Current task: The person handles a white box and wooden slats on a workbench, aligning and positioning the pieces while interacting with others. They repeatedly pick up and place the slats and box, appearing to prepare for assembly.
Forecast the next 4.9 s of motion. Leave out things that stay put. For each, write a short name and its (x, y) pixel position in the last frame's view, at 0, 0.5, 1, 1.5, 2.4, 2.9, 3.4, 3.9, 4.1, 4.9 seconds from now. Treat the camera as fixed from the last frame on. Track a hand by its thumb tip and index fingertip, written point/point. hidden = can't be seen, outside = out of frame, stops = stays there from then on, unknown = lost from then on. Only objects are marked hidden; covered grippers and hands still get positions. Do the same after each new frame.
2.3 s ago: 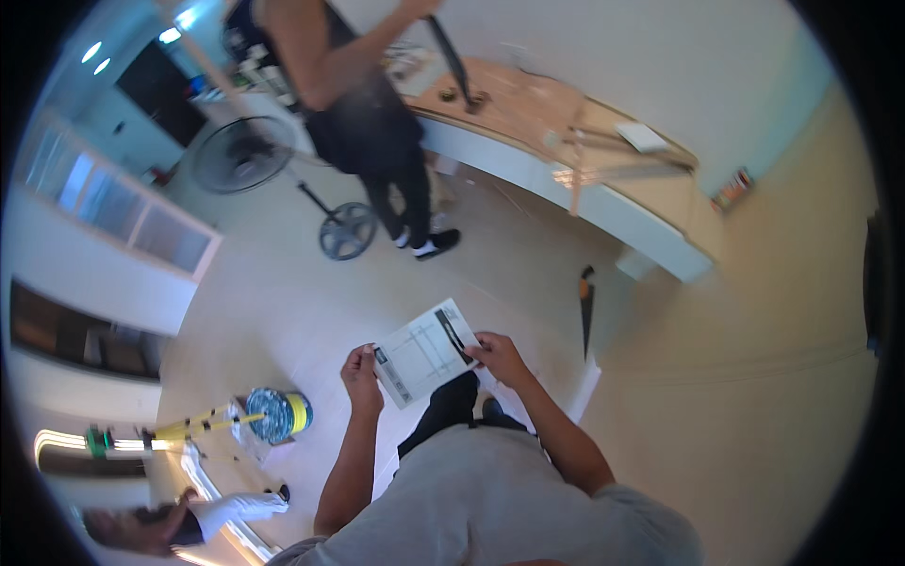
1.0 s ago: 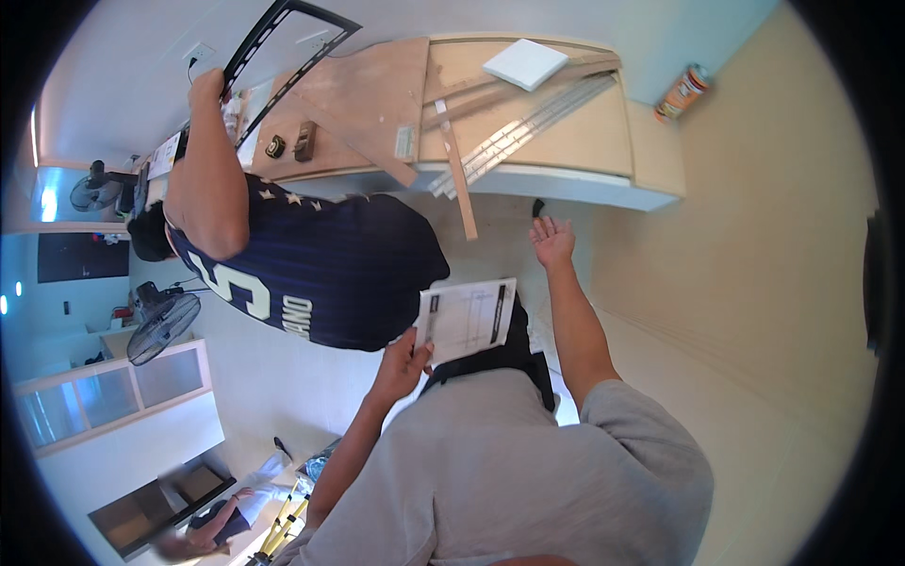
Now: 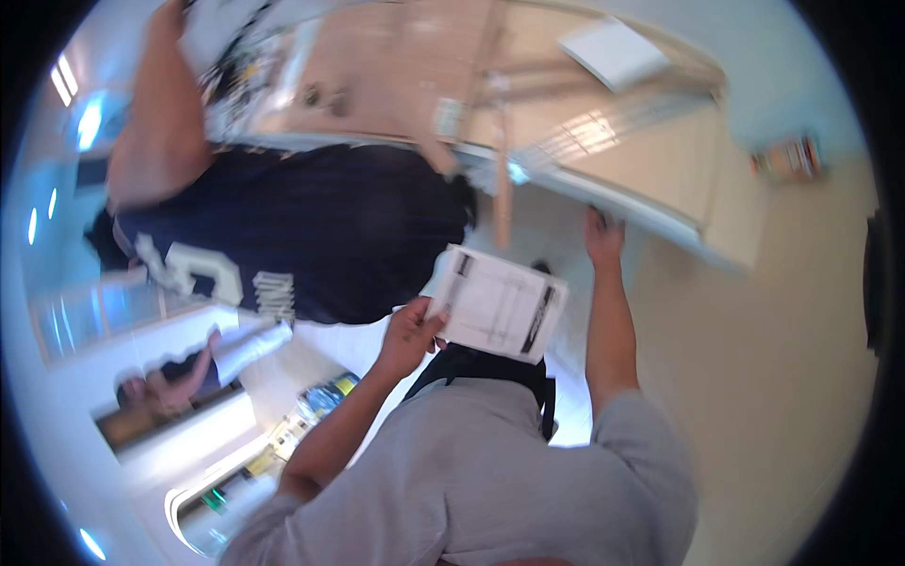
white printed instruction manual: (499, 303) (448, 305) (393, 364) (360, 362) (344, 378) (342, 387) (315, 395) (304, 388) (311, 395) (273, 367)
left hand: (445, 313)/(447, 315) (404, 337)/(400, 330) (366, 373)/(366, 365) (360, 387)/(368, 377) (355, 396)/(367, 398) (352, 404)/(364, 405) (335, 415)/(344, 418) (306, 406)/(310, 407) (307, 404)/(310, 406) (271, 393)/(272, 385)
right hand: (621, 219)/(603, 211) (500, 256)/(476, 266) (399, 352)/(405, 345) (369, 359)/(372, 351) (339, 360)/(345, 355) (334, 365)/(335, 361) (308, 378)/(301, 371) (308, 368)/(304, 355) (316, 386)/(310, 362) (276, 367)/(277, 353)

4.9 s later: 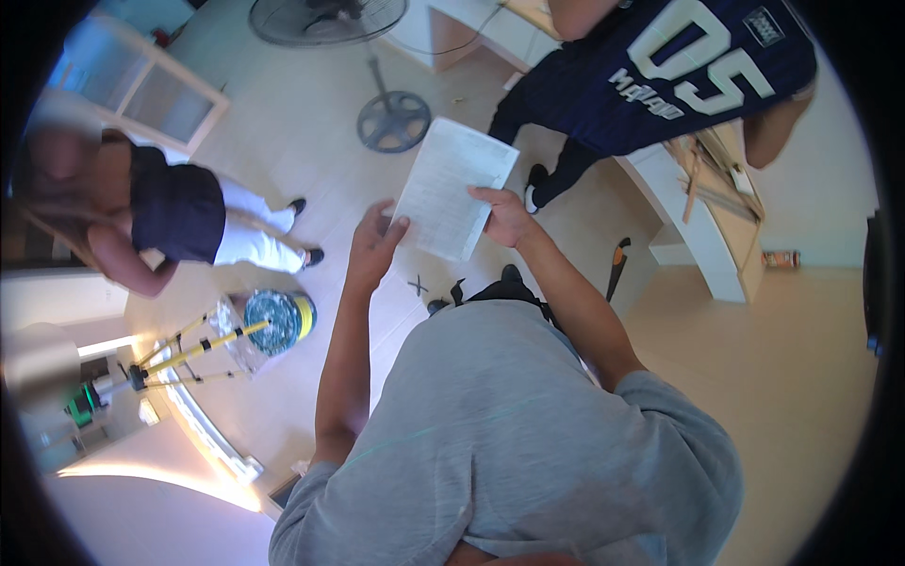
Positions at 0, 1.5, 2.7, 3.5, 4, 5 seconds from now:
white printed instruction manual: (452, 188) (480, 202) (661, 209) (680, 50) (654, 44) (654, 44)
left hand: (406, 223)/(399, 216) (464, 229)/(458, 223) (577, 216)/(575, 213) (478, 243)/(474, 247) (490, 250)/(486, 250) (516, 244)/(511, 244)
right hand: (471, 189)/(456, 178) (501, 152)/(490, 136) (649, 227)/(650, 220) (667, 56)/(667, 56) (664, 111)/(663, 106) (654, 280)/(651, 279)

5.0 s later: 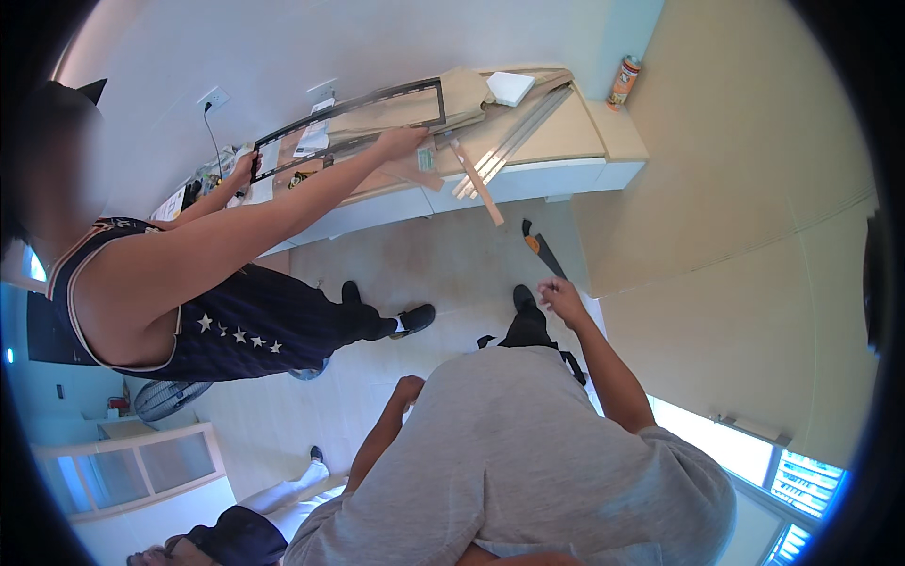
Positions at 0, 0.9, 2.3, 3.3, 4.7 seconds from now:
brown paper bag: (417, 103) (411, 121) (544, 139) (407, 358) hidden
left hand: (428, 379)/(428, 381) (443, 191)/(444, 193) (440, 127)/(436, 124) (416, 390)/(414, 388) (431, 210)/(440, 216)
right hand: (539, 290)/(538, 288) (459, 113)/(470, 113) (652, 135)/(642, 131) (520, 134)/(518, 133) (515, 153)/(516, 159)

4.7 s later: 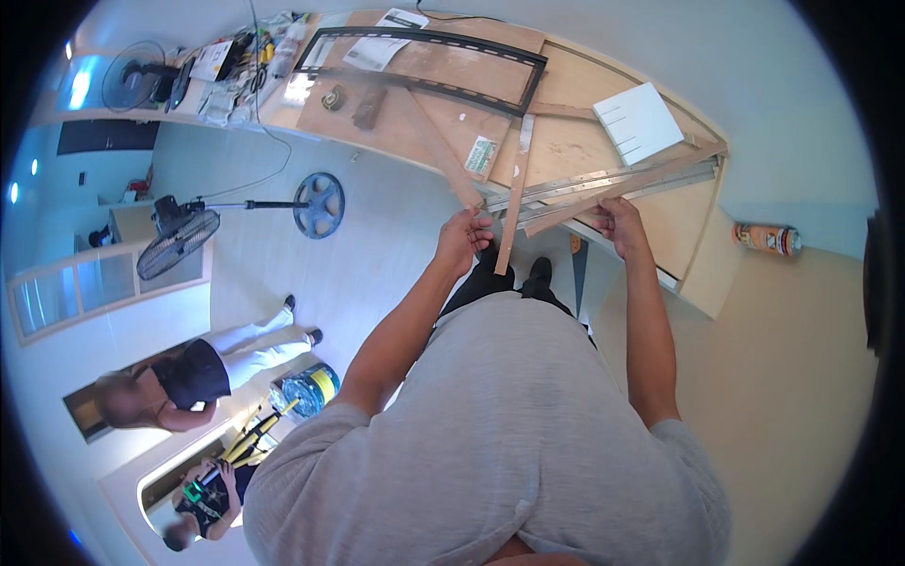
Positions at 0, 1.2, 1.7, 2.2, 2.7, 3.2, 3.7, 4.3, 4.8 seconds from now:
wide wooden slat: (440, 146) (452, 144) (467, 199) (471, 205) (474, 201) (473, 197) (494, 210) (494, 240) (466, 259)
left hand: (470, 208)/(480, 211) (484, 204)/(488, 211) (500, 318)/(499, 324) (494, 335)/(500, 338) (436, 330)/(457, 323) (410, 334)/(434, 325) (469, 353)/(470, 352) (485, 385)/(485, 378) (405, 355)/(399, 330)
right hand: (603, 199)/(601, 203) (501, 104)/(493, 91) (498, 89)/(491, 76) (473, 206)/(467, 199) (458, 212)/(440, 227) (443, 228)/(426, 243) (478, 235)/(468, 231) (460, 285)/(465, 264) (443, 332)/(434, 316)

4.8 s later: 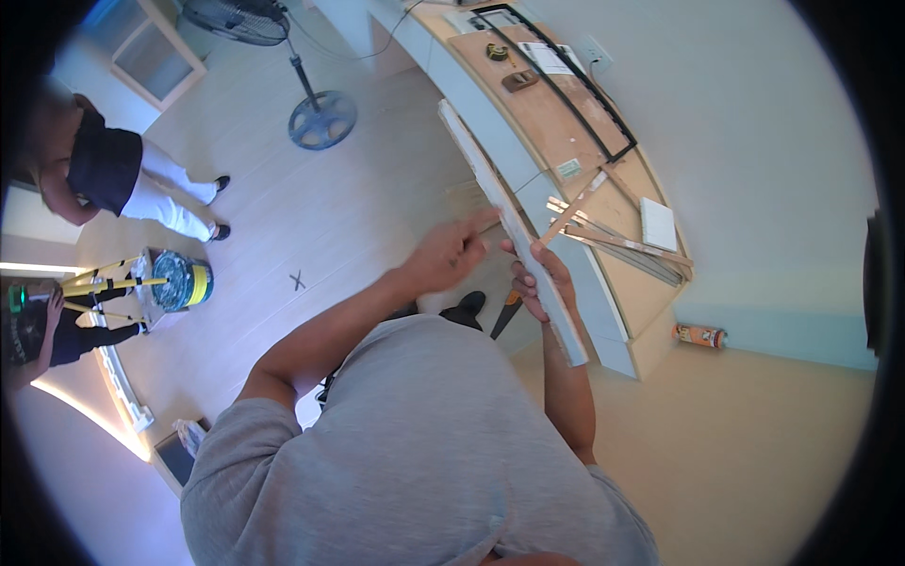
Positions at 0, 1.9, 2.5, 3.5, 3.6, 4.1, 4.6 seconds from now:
wide wooden slat: (512, 226) (445, 248) (444, 248) (497, 271) (499, 271) (534, 260) (548, 252)
left hand: (484, 247)/(497, 222) (387, 230)/(380, 224) (411, 234)/(426, 243) (464, 276)/(469, 282) (467, 276)/(471, 284) (476, 274)/(480, 283) (467, 274)/(470, 280)
right hand: (540, 245)/(513, 236) (478, 251)/(455, 261) (475, 252)/(451, 260) (508, 289)/(493, 276) (510, 293)/(496, 275) (526, 297)/(535, 273) (536, 290)/(559, 267)

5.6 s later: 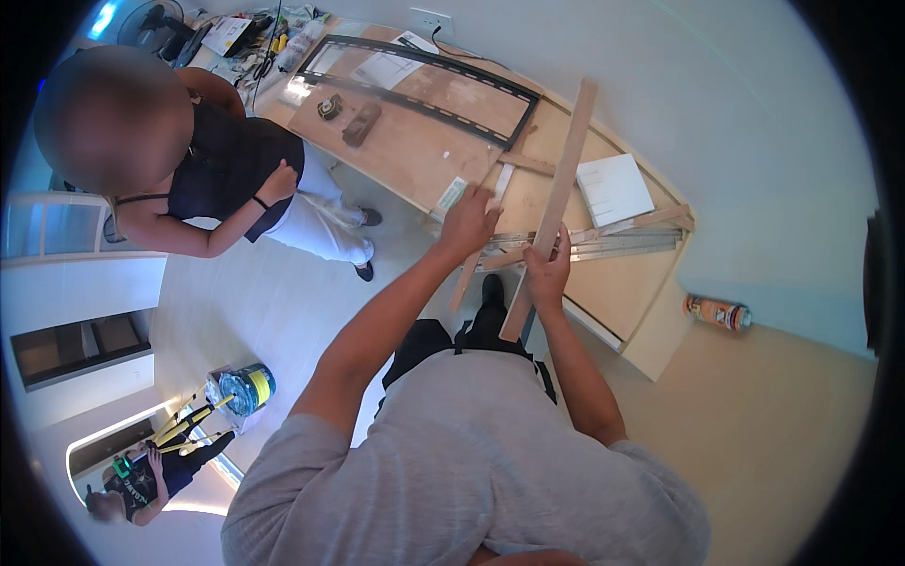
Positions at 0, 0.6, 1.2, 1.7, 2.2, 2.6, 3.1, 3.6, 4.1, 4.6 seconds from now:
black metal TV mount frame: (419, 88) (417, 84) (393, 89) (385, 97) stops
wide wooden slat: (553, 209) (522, 206) (487, 191) (490, 190) (496, 190) (493, 186) (494, 189) (495, 195) (493, 195) (469, 224)
left hand: (497, 212)/(490, 197) (492, 159)/(488, 156) (440, 176)/(441, 160) (435, 268)/(437, 260) (439, 271)/(445, 258) (439, 267)/(444, 254) (441, 271)/(447, 259) (442, 272)/(447, 261) (371, 227)/(359, 217) (408, 191)/(408, 192)
right hand: (526, 249)/(556, 226) (496, 239)/(525, 217) (466, 211)/(493, 197) (478, 216)/(495, 207) (522, 160)/(534, 157) (518, 157)/(527, 152) (518, 160)/(526, 155) (521, 161)/(530, 155) (539, 196)/(537, 192) (484, 237)/(475, 236)

